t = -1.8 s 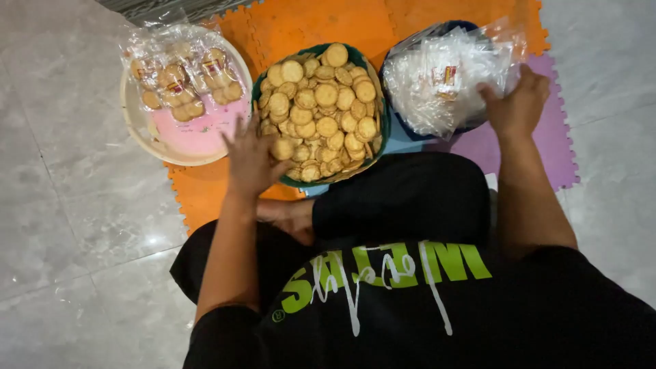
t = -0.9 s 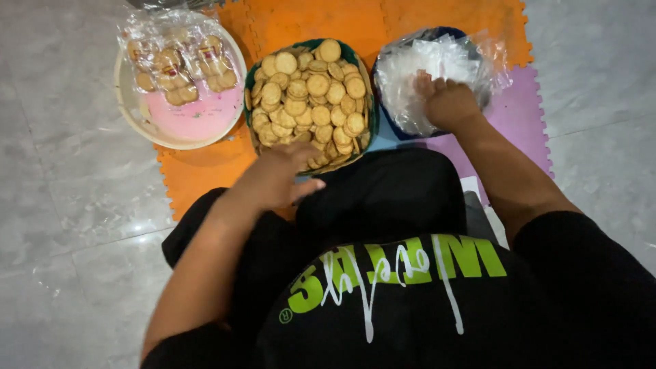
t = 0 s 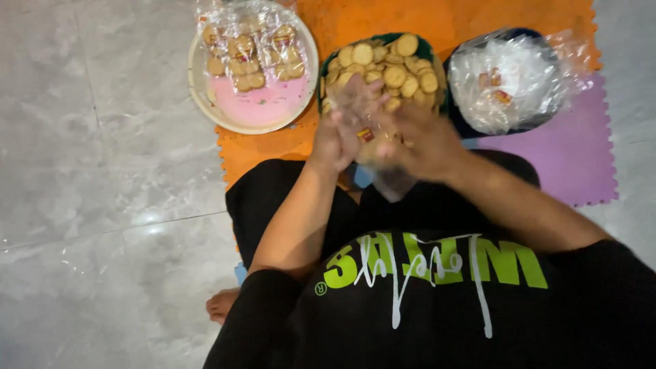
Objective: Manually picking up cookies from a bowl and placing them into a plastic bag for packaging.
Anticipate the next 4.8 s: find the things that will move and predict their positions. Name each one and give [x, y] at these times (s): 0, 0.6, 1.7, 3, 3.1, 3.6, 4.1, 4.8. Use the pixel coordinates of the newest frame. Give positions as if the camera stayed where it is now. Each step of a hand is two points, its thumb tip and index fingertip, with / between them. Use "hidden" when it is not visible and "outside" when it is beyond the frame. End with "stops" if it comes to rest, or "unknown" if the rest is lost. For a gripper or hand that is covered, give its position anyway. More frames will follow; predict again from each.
clear plastic bag with red label: [369, 137] [363, 157] [345, 118] [349, 137] [350, 139] [364, 148] [375, 93] [373, 87]
round golden cookie: hidden hidden hidden [406, 75] [408, 68] [371, 138] [387, 85] [361, 90]
left hand: [338, 104]/[359, 90] [336, 131]/[375, 91] [325, 103]/[359, 88] [330, 102]/[381, 114] [334, 102]/[383, 122] [353, 113]/[395, 127] [362, 122]/[358, 98] [359, 111]/[358, 101]
right hand: [383, 146]/[378, 114] [382, 123]/[374, 100] [397, 70]/[398, 66] [418, 82]/[423, 74] [420, 75]/[425, 66] [399, 135]/[386, 132] [414, 96]/[400, 76] [411, 94]/[399, 78]

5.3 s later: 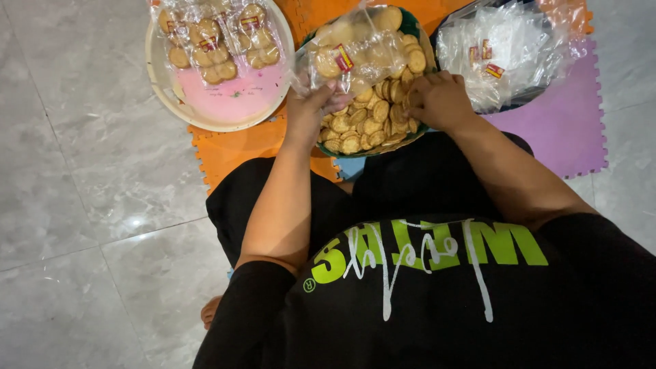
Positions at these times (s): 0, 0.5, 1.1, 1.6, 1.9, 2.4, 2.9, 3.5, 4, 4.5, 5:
clear plastic bag with red label: [350, 56] [350, 59] [355, 62] [355, 68] [356, 74] [363, 78] [365, 78] [364, 73] [364, 71] [368, 121] [366, 105]
round golden cookie: [328, 62] [329, 66] [334, 67] [337, 70] [340, 74] [346, 77] [349, 76] [349, 71] [348, 69] [357, 133] [354, 134]
round golden cookie: hidden hidden [430, 44] [423, 53] [415, 66] [389, 86] [385, 90] [378, 85] [365, 88] [376, 134] [373, 137]
left hand: [331, 85]/[307, 60] [331, 81]/[321, 76] [335, 86]/[328, 70] [339, 87]/[335, 78] [342, 92]/[337, 79] [347, 95]/[342, 85] [346, 92]/[342, 91] [346, 89]/[343, 97] [344, 89]/[343, 97] [364, 120]/[367, 117] [368, 124]/[366, 122]
right hand: [408, 114]/[414, 91] [417, 98]/[415, 81] [440, 51]/[452, 32] [434, 56]/[441, 39] [423, 65]/[423, 49] [398, 95]/[385, 67] [388, 102]/[373, 73] [392, 93]/[391, 64] [389, 89]/[384, 80] [377, 114]/[400, 102] [370, 85]/[379, 79]

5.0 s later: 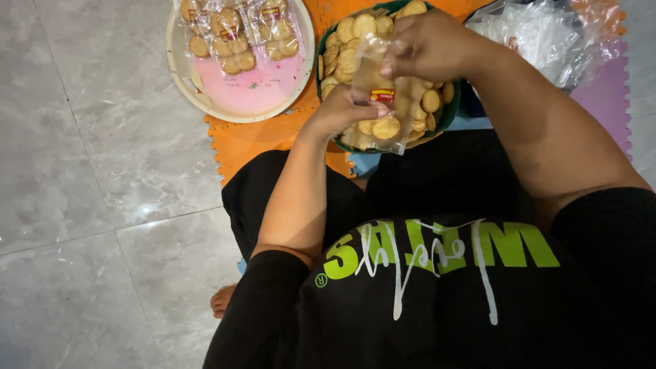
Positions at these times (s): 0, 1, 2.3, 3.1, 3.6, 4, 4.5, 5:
clear plastic bag with red label: [381, 94] [370, 35] [352, 38] [360, 47] [364, 51] [367, 54] [379, 60] [382, 56]
round golden cookie: [367, 124] [330, 57] [303, 58] [310, 61] [314, 61] [318, 62] [330, 68] [335, 66]
round golden cookie: [386, 127] [345, 73] [317, 77] [321, 82] [325, 84] [328, 85] [340, 90] [344, 88]
round golden cookie: hidden hidden [420, 63] [450, 22] [437, 32] [421, 42] [409, 58] [405, 60]
left hand: [382, 114]/[380, 112] [333, 61]/[335, 52] [313, 58]/[314, 47] [320, 64]/[319, 50] [325, 67]/[318, 51] [326, 69]/[322, 52] [341, 76]/[342, 53] [345, 75]/[341, 57]
right hand: [386, 73]/[396, 66] outside/[457, 3] [427, 65]/[425, 58] [461, 28]/[476, 3] [445, 39]/[458, 5] [441, 36]/[432, 22] [416, 76]/[402, 35] [414, 74]/[407, 37]

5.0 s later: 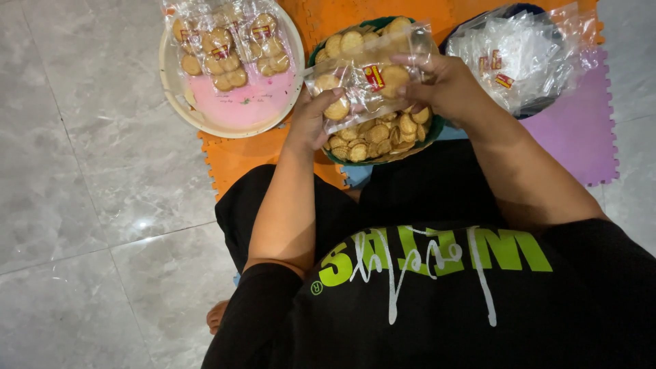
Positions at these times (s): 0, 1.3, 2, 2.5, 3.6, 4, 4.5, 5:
clear plastic bag with red label: [371, 77] [378, 85] [380, 83] [377, 83] [347, 63] [347, 62] [355, 67] [359, 71]
round golden cookie: [327, 86] [335, 90] [337, 90] [333, 92] [305, 85] [303, 83] [308, 85] [311, 87]
round golden cookie: [336, 107] [343, 111] [347, 112] [345, 112] [322, 99] [321, 99] [324, 102] [327, 105]
round golden cookie: [393, 81] [365, 92] [364, 84] [357, 82] [322, 66] [321, 65] [329, 70] [333, 75]
round golden cookie: hidden hidden hidden hidden hidden [391, 99] [439, 33] [427, 42]
left hand: [336, 95]/[333, 77] [354, 100]/[347, 86] [352, 99]/[356, 93] [351, 96]/[354, 88] [317, 80]/[322, 77] [317, 80]/[322, 78] [323, 84]/[327, 82] [328, 87]/[331, 83]
right hand: [401, 94]/[394, 60] [396, 110]/[391, 101] [406, 102]/[393, 82] [413, 107]/[387, 78] [367, 134]/[365, 125] [393, 107]/[401, 93] [449, 43]/[464, 19] [438, 47]/[445, 27]

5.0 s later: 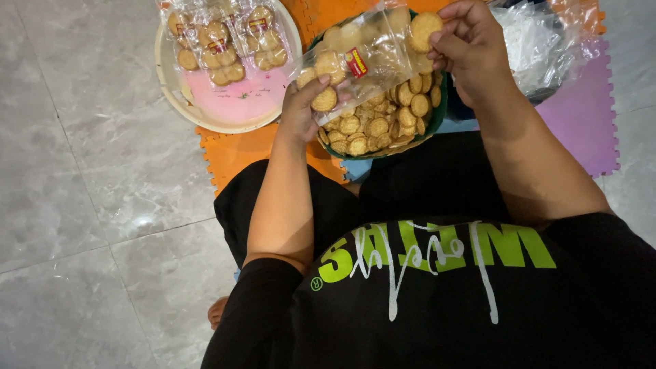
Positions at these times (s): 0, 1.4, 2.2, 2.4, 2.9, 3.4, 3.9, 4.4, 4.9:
clear plastic bag with red label: [357, 64] [362, 78] [370, 79] stops
round golden cookie: [308, 80] [314, 84] [322, 84] stops
round golden cookie: [324, 98] [325, 104] [334, 105] stops
round golden cookie: [330, 68] [338, 77] [347, 76] stops
round golden cookie: [425, 32] [393, 83] [375, 90] [370, 91] [365, 88] [358, 94] stops
left hand: [325, 80]/[328, 76] [333, 88]/[329, 80] [341, 90]/[343, 78] [342, 90]/[343, 81] [344, 89]/[346, 79] [340, 87]/[339, 75] [341, 87]/[341, 75] [345, 92]/[343, 79] [344, 91]/[337, 70]
right hand: [437, 37]/[443, 15] [423, 73]/[412, 68] [394, 94]/[383, 72] [392, 89]/[388, 82] [401, 90]/[389, 76] [399, 96]/[384, 79] [400, 96]/[384, 77] [406, 111]/[384, 80] [401, 97]/[381, 75]

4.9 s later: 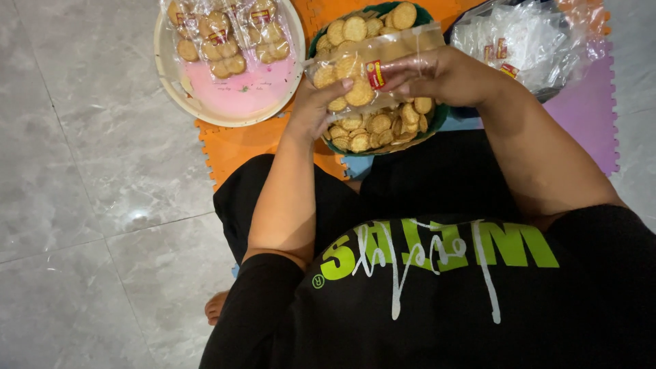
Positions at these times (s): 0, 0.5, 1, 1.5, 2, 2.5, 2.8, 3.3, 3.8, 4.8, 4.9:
clear plastic bag with red label: [375, 73] [360, 56] [359, 54] [359, 57] [359, 56] [360, 57] [359, 57] [358, 57] [361, 60] [364, 69] [366, 70]
round golden cookie: [325, 78] [311, 72] [311, 70] [310, 72] [311, 72] [311, 72] [311, 72] [311, 72] [312, 73] [315, 75] [316, 76]
round golden cookie: [336, 100] [325, 94] [325, 93] [325, 94] [325, 94] [326, 95] [326, 95] [325, 95] [326, 96] stops
round golden cookie: [350, 68] [333, 58] [332, 57] [333, 58] [332, 59] [333, 58] [332, 58] [332, 59] [333, 61] [337, 65] [340, 66]
round golden cookie: [358, 91] [347, 80] [346, 79] [347, 80] [346, 82] [347, 81] [347, 81] [346, 82] [347, 85] [349, 90] [350, 91]
round golden cookie: hidden hidden hidden hidden [439, 60] [442, 47] [452, 35] [455, 24] [453, 22] [406, 58] [408, 58]
left hand: [347, 85]/[340, 64] [332, 74]/[326, 65] [330, 73]/[322, 63] [331, 74]/[325, 64] [332, 74]/[326, 64] [332, 75]/[325, 62] [332, 74]/[327, 63] [332, 75]/[325, 63] [333, 77]/[328, 64] [336, 82]/[334, 69] [338, 82]/[337, 72]
right hand: [405, 93]/[385, 70] [453, 36]/[451, 41] [413, 101]/[435, 81] [426, 89]/[439, 88] [438, 69]/[438, 60] [446, 49]/[450, 43] [458, 41]/[474, 23] [463, 35]/[469, 12] [461, 30]/[469, 4] [424, 61]/[425, 50] [427, 62]/[427, 50]

